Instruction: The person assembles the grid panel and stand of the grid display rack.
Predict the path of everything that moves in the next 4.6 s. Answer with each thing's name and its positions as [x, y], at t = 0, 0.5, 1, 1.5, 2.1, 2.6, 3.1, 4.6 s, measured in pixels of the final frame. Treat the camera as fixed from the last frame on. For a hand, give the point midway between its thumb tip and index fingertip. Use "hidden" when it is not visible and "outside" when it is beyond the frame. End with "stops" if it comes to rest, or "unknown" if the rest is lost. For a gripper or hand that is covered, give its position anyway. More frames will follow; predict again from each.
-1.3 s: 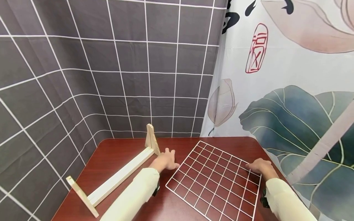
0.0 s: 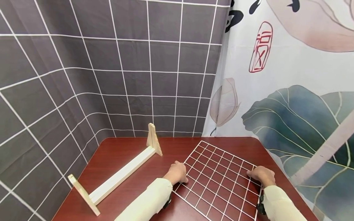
white wire grid panel: [220, 180] [220, 180] [218, 179] [216, 175] [214, 167] [214, 156] [213, 144] [210, 125]
left hand: [186, 179] [186, 178] [185, 175] [181, 169] [181, 163] [180, 156] [180, 149] [177, 137]
right hand: [255, 176] [256, 175] [255, 171] [255, 157] [258, 142] [259, 129] [259, 118] [255, 104]

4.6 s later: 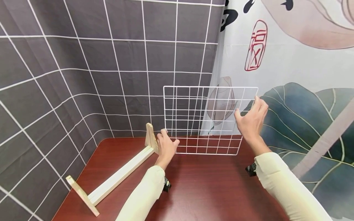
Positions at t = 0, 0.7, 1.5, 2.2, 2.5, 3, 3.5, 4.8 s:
white wire grid panel: [207, 123] [206, 122] [208, 123] [212, 124] [213, 124] [214, 125] stops
left hand: [174, 137] [173, 136] [175, 138] [159, 138] [143, 139] [112, 148] [81, 168] [79, 175]
right hand: [251, 102] [219, 114] [217, 115] [220, 116] [221, 116] [223, 117] stops

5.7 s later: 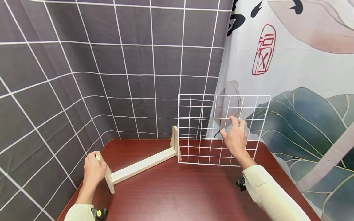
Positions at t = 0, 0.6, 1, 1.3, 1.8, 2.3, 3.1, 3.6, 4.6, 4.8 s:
white wire grid panel: [220, 132] [219, 133] [218, 133] [217, 134] [218, 134] [218, 134] [218, 134] [219, 134] [218, 125] [218, 121]
wooden rack stand: [144, 165] [152, 161] [157, 160] [162, 159] [169, 157] [177, 155] [189, 154] [195, 155] [200, 155] [200, 156]
left hand: [100, 159] [111, 151] [117, 148] [123, 145] [133, 140] [143, 137] [156, 134] [163, 134] [168, 134] [168, 134]
right hand: [229, 123] [229, 124] [227, 125] [227, 125] [227, 125] [228, 126] [228, 127] [229, 126] [229, 117] [228, 111]

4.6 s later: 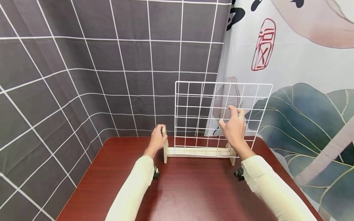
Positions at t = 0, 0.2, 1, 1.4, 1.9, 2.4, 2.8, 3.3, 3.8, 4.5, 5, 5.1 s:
white wire grid panel: [218, 122] [218, 118] [213, 97] [209, 92] [208, 93] [208, 96] [207, 101] [207, 104] [206, 107] stops
left hand: [167, 131] [167, 131] [167, 131] [167, 131] [167, 131] [167, 131] [167, 131] [167, 131] [167, 131] [167, 128] [165, 102] [167, 98]
right hand: [228, 114] [228, 108] [221, 88] [217, 83] [216, 84] [215, 88] [215, 92] [214, 96] [214, 99] stops

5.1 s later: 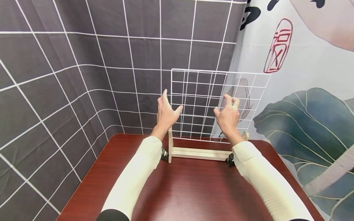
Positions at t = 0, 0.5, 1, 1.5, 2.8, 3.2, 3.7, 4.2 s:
left hand: [176, 97] [180, 86] [179, 85] [178, 85] [178, 84] [178, 84] [179, 85] [178, 88]
right hand: [223, 101] [223, 101] [223, 102] [223, 102] [261, 92] [260, 88] [261, 89] [260, 92]

